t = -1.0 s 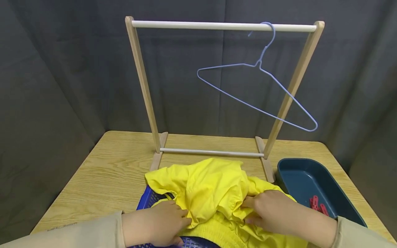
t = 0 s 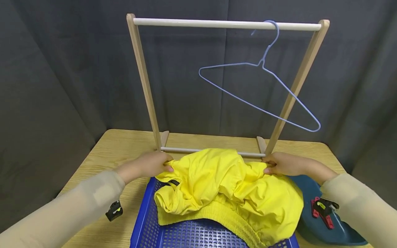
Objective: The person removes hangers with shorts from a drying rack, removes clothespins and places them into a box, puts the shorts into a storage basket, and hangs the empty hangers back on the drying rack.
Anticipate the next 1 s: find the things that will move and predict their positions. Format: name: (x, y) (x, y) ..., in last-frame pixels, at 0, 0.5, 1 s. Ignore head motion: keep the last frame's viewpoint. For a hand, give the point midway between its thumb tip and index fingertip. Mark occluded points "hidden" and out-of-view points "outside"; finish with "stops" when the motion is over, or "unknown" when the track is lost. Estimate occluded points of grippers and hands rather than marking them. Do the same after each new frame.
yellow shorts: (228, 192) (227, 182) (227, 187)
left hand: (176, 166) (177, 149) (194, 181)
right hand: (260, 170) (258, 149) (245, 170)

